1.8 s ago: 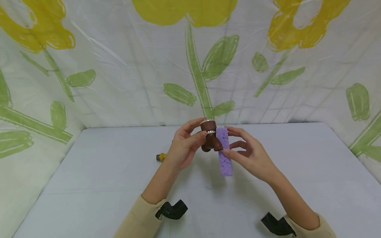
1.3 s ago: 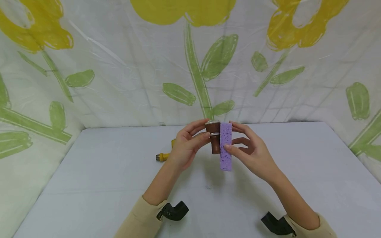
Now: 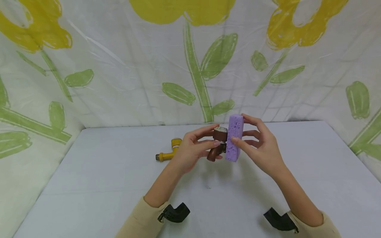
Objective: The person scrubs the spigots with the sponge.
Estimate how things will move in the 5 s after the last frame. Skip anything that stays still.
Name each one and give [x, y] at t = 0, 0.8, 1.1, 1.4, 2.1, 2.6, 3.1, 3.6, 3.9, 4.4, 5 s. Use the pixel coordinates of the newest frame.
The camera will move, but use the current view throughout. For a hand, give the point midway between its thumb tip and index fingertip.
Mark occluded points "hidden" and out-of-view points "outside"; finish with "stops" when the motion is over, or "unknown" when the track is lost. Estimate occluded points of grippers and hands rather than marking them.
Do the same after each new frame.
brown spigot: [218, 146] [221, 149] [221, 150] [223, 151] [223, 150] [221, 149] [218, 147] [218, 146] [218, 147] [213, 142] [210, 141]
purple sponge: [235, 138] [239, 134] [239, 133] [241, 132] [245, 130] [244, 131] [244, 132] [244, 131] [247, 129] [243, 132] [238, 143]
left hand: [216, 134] [218, 137] [218, 137] [217, 137] [217, 137] [216, 136] [215, 134] [214, 134] [215, 135] [208, 131] [205, 127]
right hand: [235, 128] [241, 125] [242, 124] [244, 123] [249, 121] [247, 122] [247, 122] [250, 123] [252, 122] [247, 124] [239, 130]

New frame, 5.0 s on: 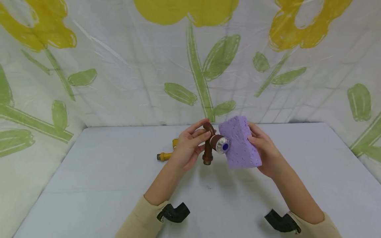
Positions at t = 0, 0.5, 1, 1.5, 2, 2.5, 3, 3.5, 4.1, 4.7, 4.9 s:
purple sponge: [240, 143] [243, 147] [248, 152] [248, 155] [245, 155] [244, 157] [242, 159] [243, 156] [241, 153] [245, 152] [243, 148]
left hand: [207, 127] [206, 127] [206, 129] [209, 132] [211, 135] [211, 137] [212, 138] [211, 135] [206, 133] stops
right hand: [241, 130] [240, 133] [241, 135] [239, 139] [234, 144] [232, 150] [230, 156] [230, 157] [229, 158] [233, 153] [235, 144]

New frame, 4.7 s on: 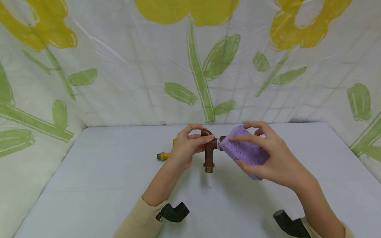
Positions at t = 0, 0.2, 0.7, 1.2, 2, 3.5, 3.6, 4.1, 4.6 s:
purple sponge: [245, 151] [243, 147] [238, 149] [239, 144] [236, 143] [239, 138] [237, 140] [239, 139] [241, 136]
right hand: [233, 153] [235, 144] [235, 146] [235, 136] [231, 141] [237, 134] [235, 136] [236, 134] [240, 129]

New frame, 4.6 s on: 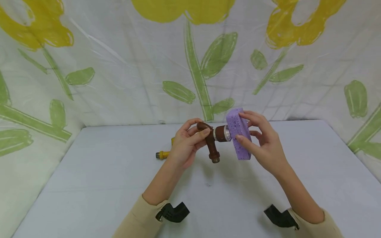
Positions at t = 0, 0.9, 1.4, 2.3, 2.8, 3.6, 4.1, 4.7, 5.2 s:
brown spigot: [211, 137] [206, 135] [210, 134] [219, 141] [222, 145] [224, 147] stops
purple sponge: [239, 134] [249, 133] [258, 134] [267, 135] [266, 135] [267, 136] [260, 133] [245, 133] [234, 135]
left hand: [203, 126] [201, 125] [209, 130] [218, 138] [224, 142] [225, 143] [213, 139] [184, 133] [168, 142]
right hand: [238, 127] [246, 125] [255, 128] [264, 127] [262, 126] [263, 128] [255, 124] [241, 124] [229, 127]

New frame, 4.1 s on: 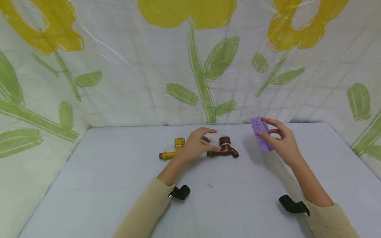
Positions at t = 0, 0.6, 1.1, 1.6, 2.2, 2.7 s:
purple sponge: [262, 134] [247, 134] [236, 136] [231, 137] stops
left hand: [216, 140] [187, 134] [171, 142] [172, 154] stops
right hand: [257, 126] [243, 126] [231, 128] [227, 129] stops

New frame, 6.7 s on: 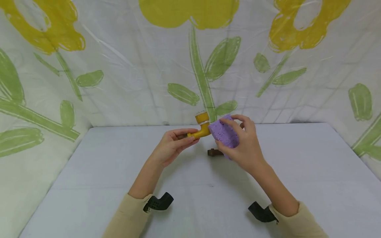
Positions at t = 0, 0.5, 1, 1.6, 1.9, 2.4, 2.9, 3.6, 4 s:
yellow spigot: [204, 130] [204, 132] [211, 138] [208, 141] [206, 134] [204, 131] [204, 130] [205, 124] [205, 123]
purple sponge: [225, 134] [220, 136] [227, 132] [222, 135] [223, 134] [220, 135] [219, 136] [214, 138] [213, 138]
left hand: [192, 136] [194, 138] [200, 143] [200, 144] [196, 138] [195, 135] [196, 135] [195, 134] [193, 132]
right hand: [216, 133] [214, 135] [220, 129] [217, 131] [216, 132] [215, 133] [213, 135] [209, 138] [208, 139]

